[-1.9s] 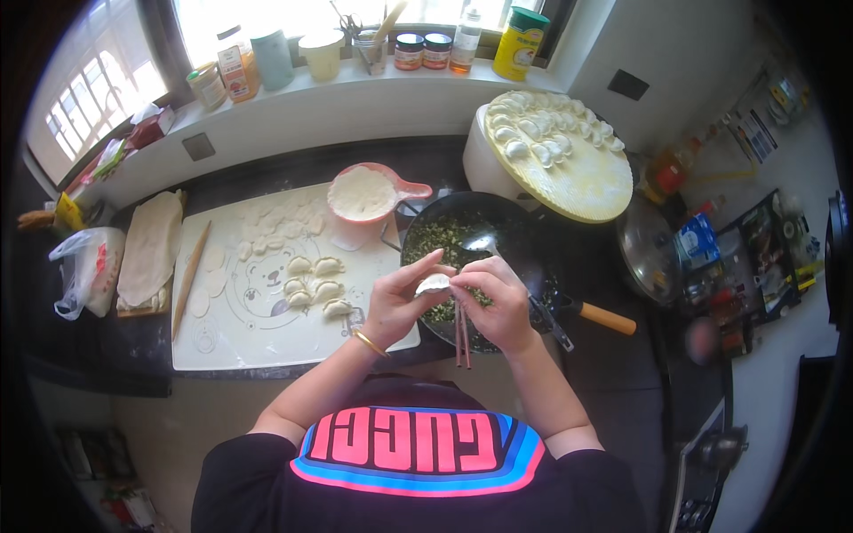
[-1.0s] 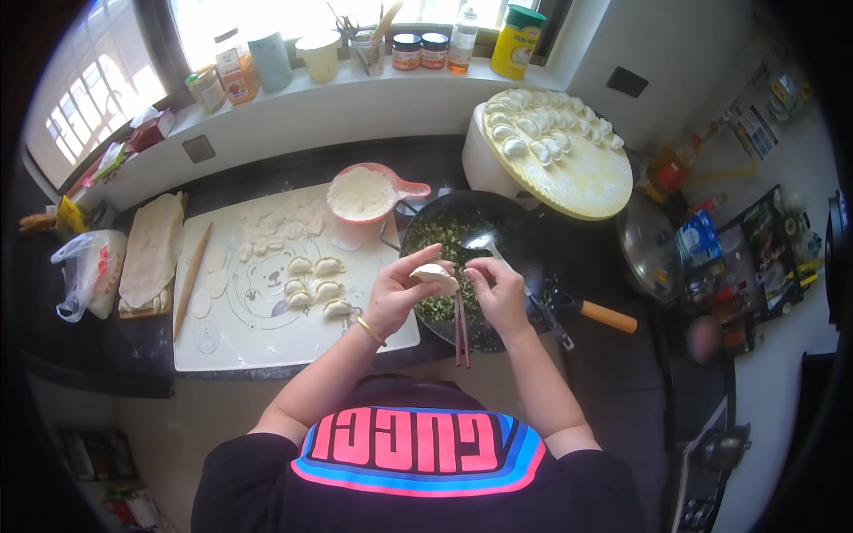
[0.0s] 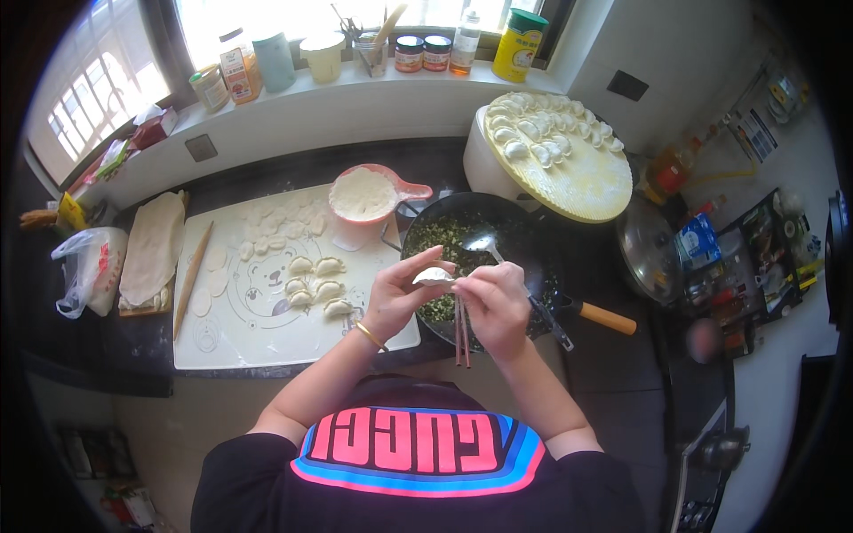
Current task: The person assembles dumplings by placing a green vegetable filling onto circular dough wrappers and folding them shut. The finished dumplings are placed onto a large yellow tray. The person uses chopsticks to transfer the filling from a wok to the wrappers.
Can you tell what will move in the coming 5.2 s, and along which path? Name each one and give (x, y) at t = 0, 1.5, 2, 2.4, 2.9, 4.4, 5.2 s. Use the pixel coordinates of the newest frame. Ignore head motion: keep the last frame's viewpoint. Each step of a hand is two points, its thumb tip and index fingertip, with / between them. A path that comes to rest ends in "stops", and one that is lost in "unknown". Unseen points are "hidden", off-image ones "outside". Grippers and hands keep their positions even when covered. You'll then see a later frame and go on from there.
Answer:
pleated dumpling: (433, 277) (451, 306) (415, 314) (361, 321) (305, 323) (293, 320) hidden
left hand: (439, 290)/(439, 247) (465, 321)/(462, 274) (416, 318)/(408, 282) (362, 331)/(352, 286) (289, 330)/(286, 288) (274, 325)/(276, 298) (276, 330)/(276, 302)
right hand: (461, 286)/(465, 282) (486, 311)/(492, 303) (432, 304)/(432, 297) (353, 312)/(354, 304) (284, 312)/(286, 306) (272, 313)/(274, 311) (271, 317)/(274, 316)

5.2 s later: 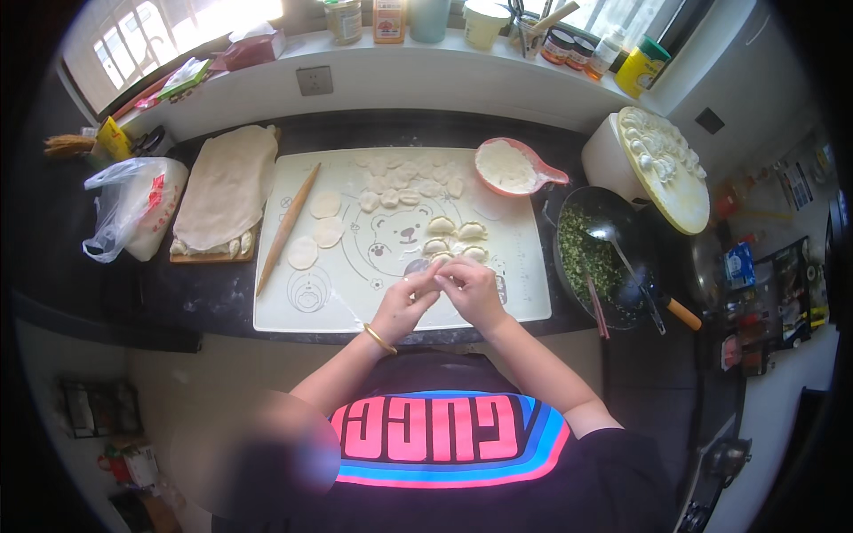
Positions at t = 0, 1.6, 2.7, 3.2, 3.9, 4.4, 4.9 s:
pleated dumpling: hidden hidden (410, 272) (410, 259) (411, 243) stops
round dough wrapper: (327, 231) (327, 231) (327, 231) (327, 231) (328, 230) (346, 258) (400, 290)
left hand: (438, 292)/(439, 261) (404, 258)/(409, 246) (396, 294)/(411, 258) (434, 313)/(443, 299) (330, 236)/(316, 222) (345, 256)/(340, 251) (396, 279)/(396, 278)
right hand: (440, 277)/(443, 277) (508, 285)/(520, 270) (508, 286)/(520, 270) (509, 286)/(519, 271) (510, 287)/(520, 271) (418, 320)/(407, 291) (405, 276)/(407, 271)

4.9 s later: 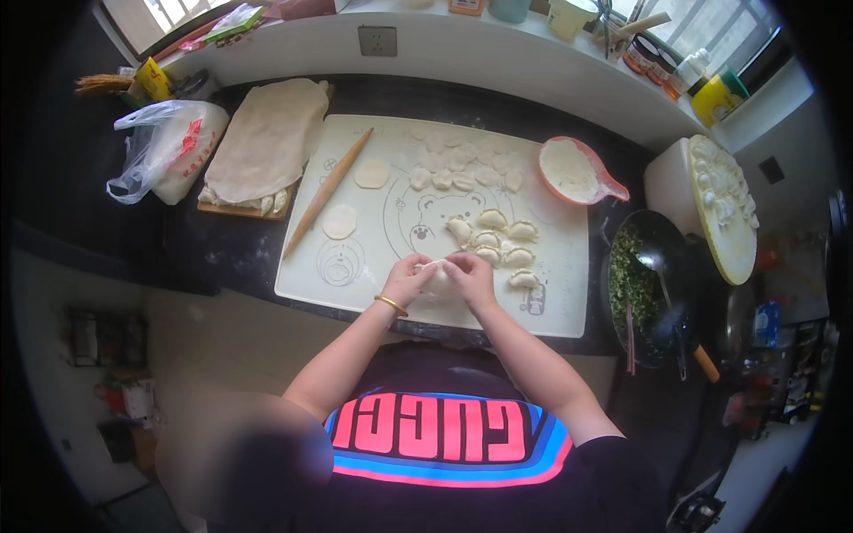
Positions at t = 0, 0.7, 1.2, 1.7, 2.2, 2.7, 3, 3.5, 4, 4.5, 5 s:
round dough wrapper: (437, 280) (489, 267) (617, 293) (648, 306) (631, 298) (602, 285) (607, 291) (604, 292) (597, 276) (619, 266) (638, 276)
pair of brown chopsticks: (630, 336) (630, 336) (630, 336) (630, 336) (627, 343) (664, 298) (671, 306) (658, 308) (647, 305) (671, 307) (694, 330)
left hand: (434, 266)/(434, 264) (480, 245)/(485, 252) (605, 277)/(605, 269) (638, 291)/(636, 288) (611, 273)/(616, 268) (580, 254)/(595, 257) (586, 261)/(602, 266) (584, 263)/(599, 268) (567, 241)/(591, 253) (595, 226)/(615, 244) (612, 235)/(637, 256)
right hand: (445, 265)/(447, 259) (500, 248)/(497, 242) (613, 262)/(613, 256) (643, 289)/(640, 288) (626, 327)/(621, 321) (656, 288)/(652, 284) (671, 298)/(666, 296) (659, 298)/(655, 297) (651, 296)/(644, 298) (680, 303)/(673, 303) (681, 346)/(689, 339)

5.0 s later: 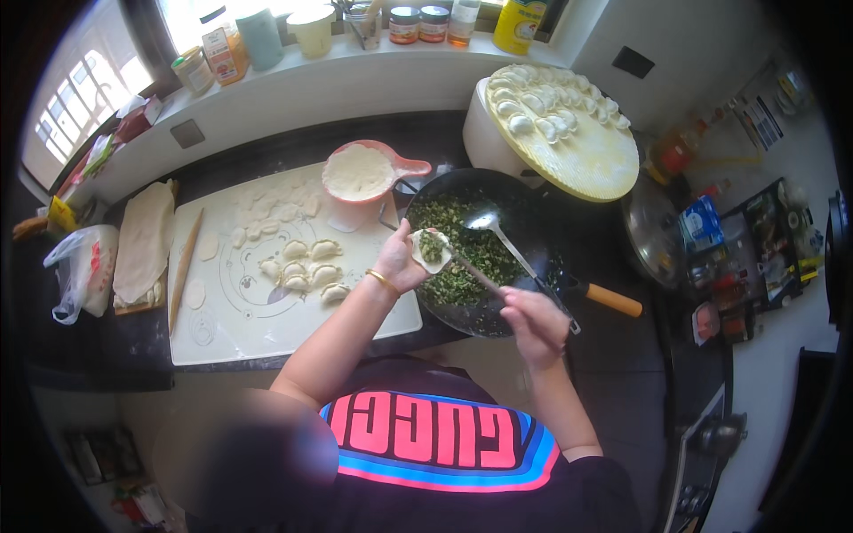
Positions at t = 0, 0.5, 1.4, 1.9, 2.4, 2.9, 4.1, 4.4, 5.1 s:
round dough wrapper: (429, 249) (422, 252) (407, 253) (433, 249) (433, 253) (436, 259) (438, 265) (436, 266) (425, 255)
pair of brown chopsticks: (496, 288) (504, 282) (515, 274) (477, 304) (534, 276) (518, 279) (518, 272) (516, 267) (465, 305)
left hand: (403, 218)/(440, 227) (393, 219)/(430, 230) (376, 222)/(415, 231) (405, 215)/(444, 227) (408, 215)/(447, 230) (410, 221)/(450, 239) (415, 226)/(455, 244) (414, 227)/(455, 247) (401, 223)/(437, 237)
right hand: (506, 308)/(511, 298) (519, 290)/(517, 284) (541, 268)/(532, 272) (478, 331)/(485, 321) (566, 276)/(554, 275) (555, 274)/(543, 275) (552, 258)/(539, 264) (551, 250)/(538, 259) (468, 320)/(460, 307)

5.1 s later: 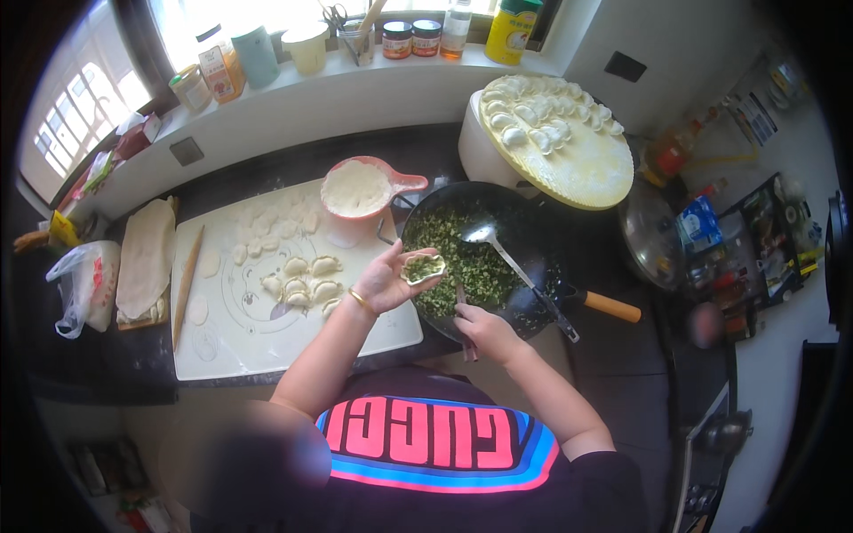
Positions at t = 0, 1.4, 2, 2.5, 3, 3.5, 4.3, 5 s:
round dough wrapper: (422, 269) (445, 274) (448, 274) (451, 276) (451, 277) (456, 282) (448, 282) (441, 277)
left hand: (398, 238)/(434, 251) (442, 279)/(450, 260) (442, 278)/(451, 258) (447, 282)/(456, 261) (447, 289)/(456, 262) (450, 296)/(462, 268) (457, 299)/(457, 257) (461, 292)/(453, 246)
right hand: (467, 331)/(458, 319) (491, 261)/(482, 255) (471, 279)/(474, 270) (473, 282)/(474, 267) (476, 286)/(477, 272) (474, 280)/(476, 275) (468, 283)/(469, 271) (465, 276)/(466, 269)

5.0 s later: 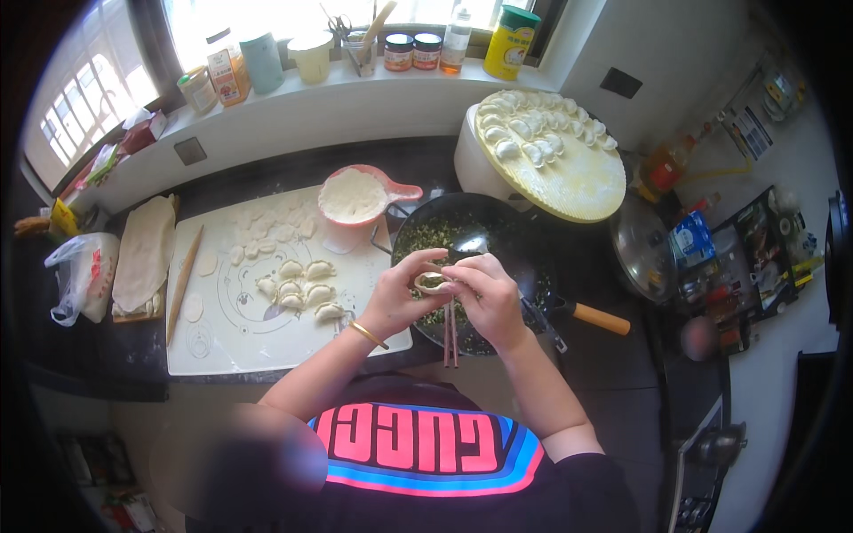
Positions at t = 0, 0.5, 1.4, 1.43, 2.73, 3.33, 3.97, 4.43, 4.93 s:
round dough wrapper: (431, 282) (438, 274) (441, 276) (441, 276) (448, 285) (442, 293) (442, 293) (445, 291) (450, 287)
left hand: (449, 297)/(443, 253) (446, 293)/(448, 262) (443, 292)/(448, 264) (444, 292)/(448, 261) (441, 297)/(442, 254) (438, 296)/(441, 260) (446, 301)/(450, 269) stops
right hand: (454, 282)/(454, 274) (453, 272)/(452, 266) (449, 266)/(447, 258) (449, 266)/(446, 258) (441, 277)/(445, 275) (449, 280)/(452, 279) (449, 282)/(452, 280) (455, 283)/(457, 281) (460, 284)/(461, 282)

